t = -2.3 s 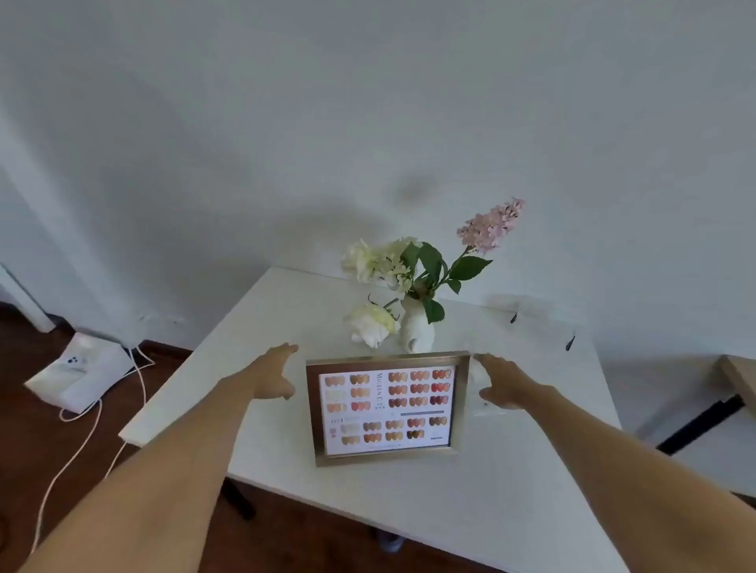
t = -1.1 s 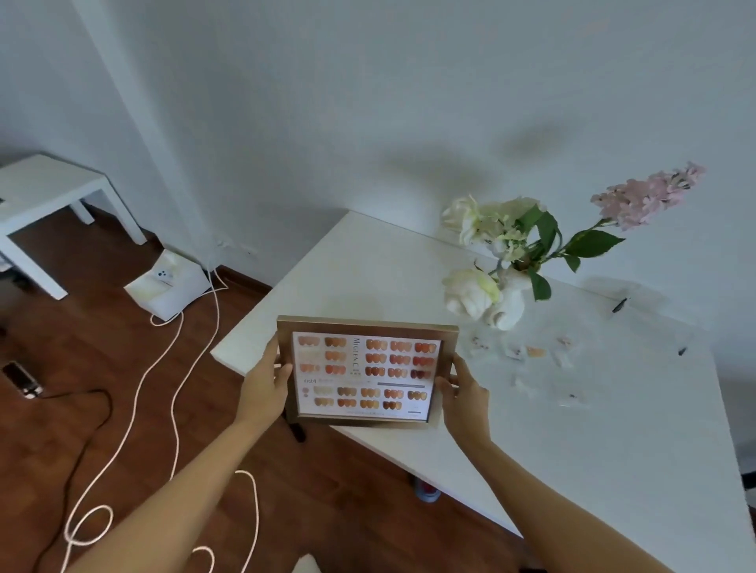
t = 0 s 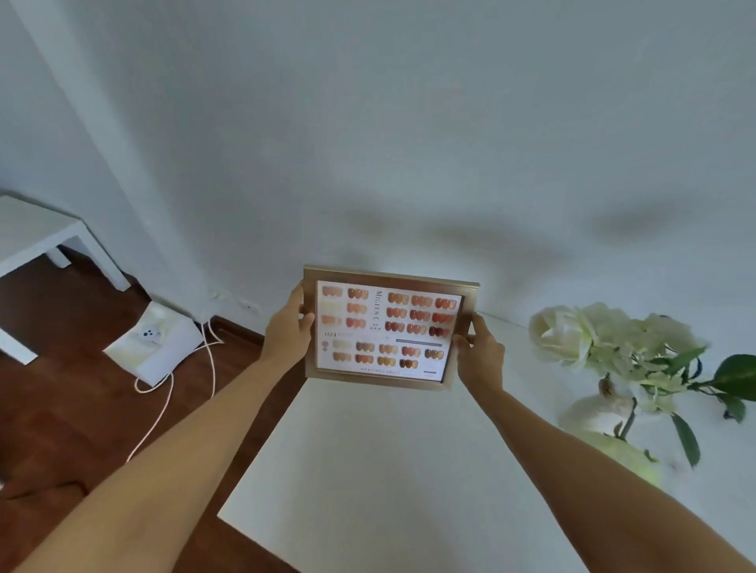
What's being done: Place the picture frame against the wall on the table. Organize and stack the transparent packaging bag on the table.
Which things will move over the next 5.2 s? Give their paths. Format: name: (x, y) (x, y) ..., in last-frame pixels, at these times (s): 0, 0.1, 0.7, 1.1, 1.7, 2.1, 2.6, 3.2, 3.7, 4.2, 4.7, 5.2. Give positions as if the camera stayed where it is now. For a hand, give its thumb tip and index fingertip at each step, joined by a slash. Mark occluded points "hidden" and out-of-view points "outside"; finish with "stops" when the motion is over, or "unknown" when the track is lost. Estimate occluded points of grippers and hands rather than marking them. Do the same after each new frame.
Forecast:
gold picture frame with nail color chart: (387, 330) (395, 320) (424, 282) (433, 273) (430, 268) stops
small clear bag of nail charms: (646, 552) (646, 552) (646, 552) (646, 552) (646, 552) (646, 552) (646, 552) (646, 552) (651, 552) (690, 532) outside outside
small clear bag of reddish charms: (710, 563) (710, 563) (710, 563) (710, 563) (710, 563) (710, 563) (710, 563) (710, 563) (710, 563) (701, 562) outside outside
left hand: (311, 311)/(309, 281) (323, 299)/(321, 272) (367, 251)/(369, 230) (378, 244)/(380, 226) (386, 255)/(380, 231) (382, 320)/(379, 294) (462, 492)/(462, 454) (639, 572)/(641, 534) (644, 548)/(652, 537) (706, 535)/(689, 535) outside outside
right hand: (463, 333)/(461, 315) (468, 325)/(467, 308) (482, 290)/(485, 281) (491, 282)/(489, 275) (478, 289)/(495, 285) (459, 371)/(473, 358) outside outside outside/(751, 550) (738, 568)/(730, 549) outside outside

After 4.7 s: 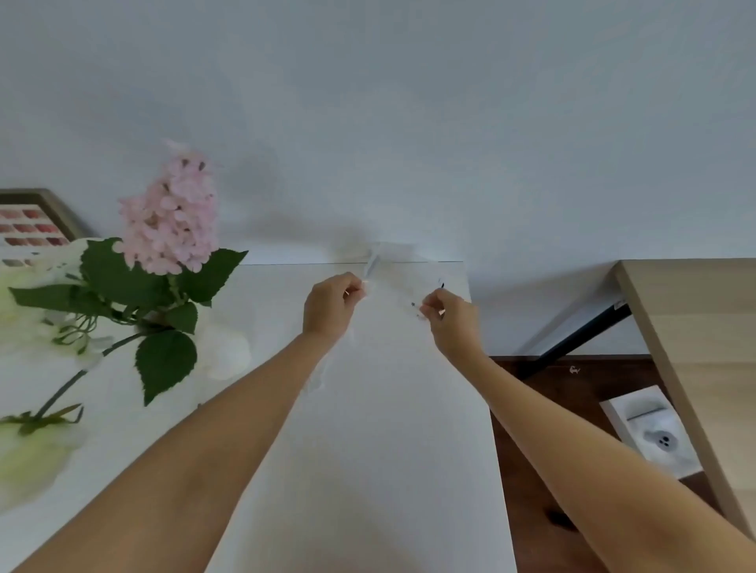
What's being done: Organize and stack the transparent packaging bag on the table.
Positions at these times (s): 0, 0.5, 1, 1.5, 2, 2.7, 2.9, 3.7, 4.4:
small clear bag of nail charms: (361, 287) (381, 280) hidden hidden hidden hidden hidden hidden hidden
small clear bag of reddish charms: (418, 308) (404, 290) (404, 290) (404, 290) (404, 290) (404, 290) (404, 290) hidden hidden
small clear bag with cream charm: hidden hidden hidden (327, 374) (358, 334) (429, 266) (420, 269) hidden hidden
small shiny clear bag: hidden hidden hidden (291, 394) (309, 353) (376, 270) (385, 274) hidden hidden
small clear bag of pink charms: (313, 364) (313, 364) (313, 364) (313, 364) (313, 364) (313, 364) (313, 364) (313, 364) (314, 406)
left hand: (361, 292)/(360, 294) (370, 274)/(371, 261) (312, 377)/(290, 348) (290, 396)/(283, 379) (300, 350)/(302, 351) (374, 273)/(375, 270) (377, 276)/(369, 264) (230, 408)/(234, 386) (200, 459)/(189, 418)
right hand: (427, 306)/(425, 310) (423, 272)/(424, 259) (336, 332)/(334, 318) (323, 371)/(329, 342) (363, 324)/(366, 315) (431, 265)/(427, 265) (427, 268)/(419, 267) (318, 372)/(315, 356) (300, 424)/(311, 392)

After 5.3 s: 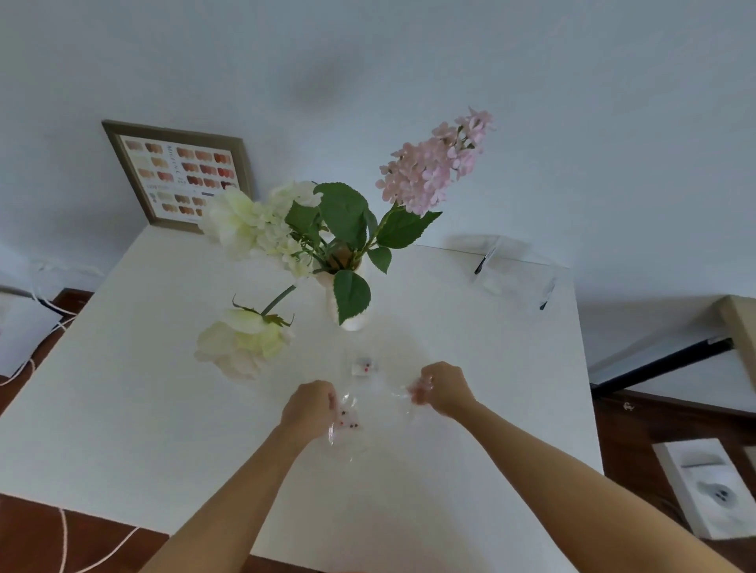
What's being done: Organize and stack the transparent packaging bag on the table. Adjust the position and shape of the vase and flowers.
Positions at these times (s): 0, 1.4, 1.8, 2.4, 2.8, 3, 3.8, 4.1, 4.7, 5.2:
small clear bag of pink charms: (417, 388) (516, 289) (516, 289) (516, 289) (516, 289) (516, 289) hidden hidden hidden hidden
small clear bag with orange charm: (416, 395) (534, 276) (519, 277) stops
small clear bag of dark beads: (346, 422) (506, 287) (506, 287) (506, 287) (506, 287) (506, 287) hidden hidden hidden hidden
small clear bag of red and silver charms: (364, 367) (364, 367) (364, 367) (364, 367) (368, 371) (372, 364) (521, 273) (521, 286) stops
left hand: (332, 412)/(334, 410) (498, 263)/(493, 247) (443, 330)/(445, 314) (370, 369)/(369, 343) (371, 373)/(367, 370) (376, 370)/(372, 368) (524, 257)/(517, 252) (502, 265)/(488, 254) (373, 340)/(363, 332) (344, 330)/(340, 313)
right hand: (421, 399)/(426, 395) (538, 263)/(544, 264) (555, 294)/(570, 280) (501, 385)/(519, 364) (502, 383)/(521, 362) (502, 382)/(521, 362) (502, 382)/(521, 361) (502, 383)/(521, 362) (499, 385)/(518, 363) (392, 315)/(388, 295)

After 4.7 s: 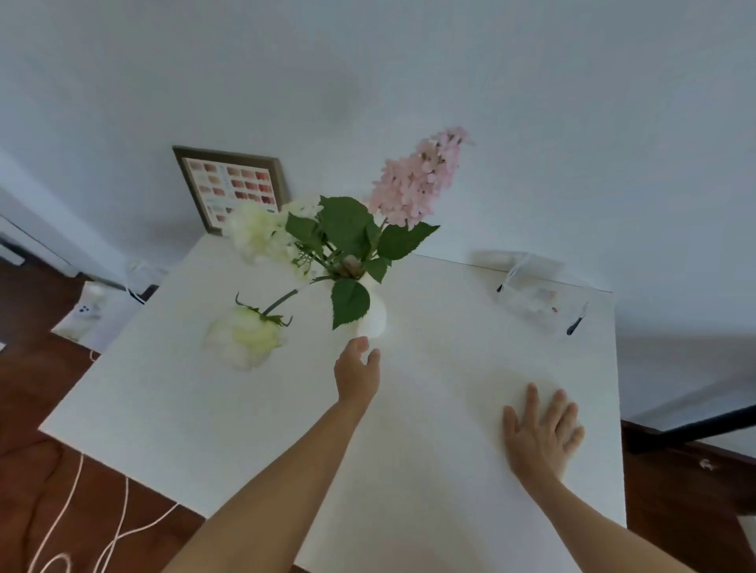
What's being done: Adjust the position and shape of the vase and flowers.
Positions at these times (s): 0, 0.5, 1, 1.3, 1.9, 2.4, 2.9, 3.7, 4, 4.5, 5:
white ceramic vase: (367, 311) (367, 311) (363, 297) (372, 279) (377, 266) stops
bunch of white and pink artificial flowers: (334, 234) (334, 234) (348, 217) (365, 196) (379, 190) (339, 173) (331, 173) (351, 178) (342, 176) (355, 183) (357, 183)
left hand: (376, 349)/(369, 342) (351, 337)/(350, 322) (350, 317)/(352, 305) (352, 287)/(356, 278) (352, 271)/(359, 262) (219, 217)/(241, 216) (260, 179)/(282, 176) (271, 147)/(282, 150) (276, 140)/(303, 145) (301, 131)/(321, 137) (344, 173)/(305, 143)
right hand: (511, 412)/(535, 391) (398, 327)/(398, 307) (382, 309)/(379, 289) (383, 296)/(385, 273) (387, 284)/(395, 260) (460, 185)/(482, 165) (372, 113)/(391, 81) (365, 179)/(385, 202) (359, 154)/(365, 180) (376, 176)/(387, 197) (379, 175)/(386, 182)

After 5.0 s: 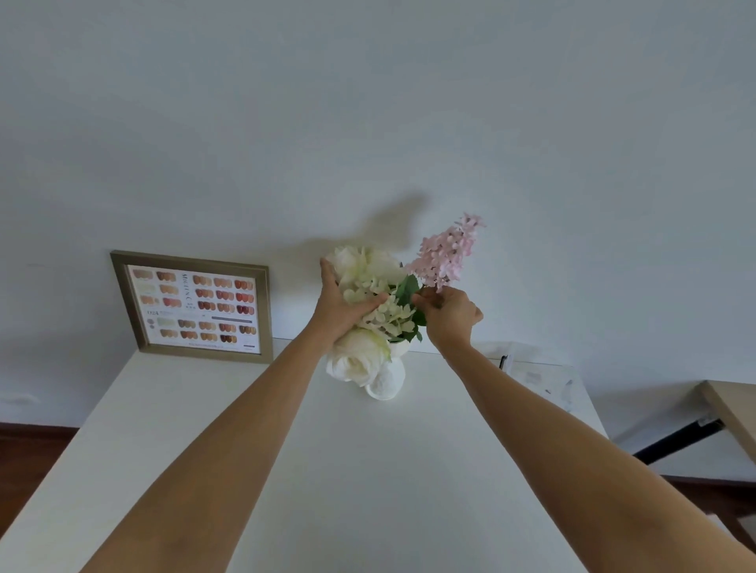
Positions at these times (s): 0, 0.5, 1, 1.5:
left hand: (390, 293)/(323, 257) (338, 263)/(309, 253) (319, 273)/(324, 270) (316, 293)/(311, 275)
right hand: (414, 291)/(418, 296) (413, 314)/(414, 296) (388, 322)/(388, 299) (390, 346)/(389, 309)

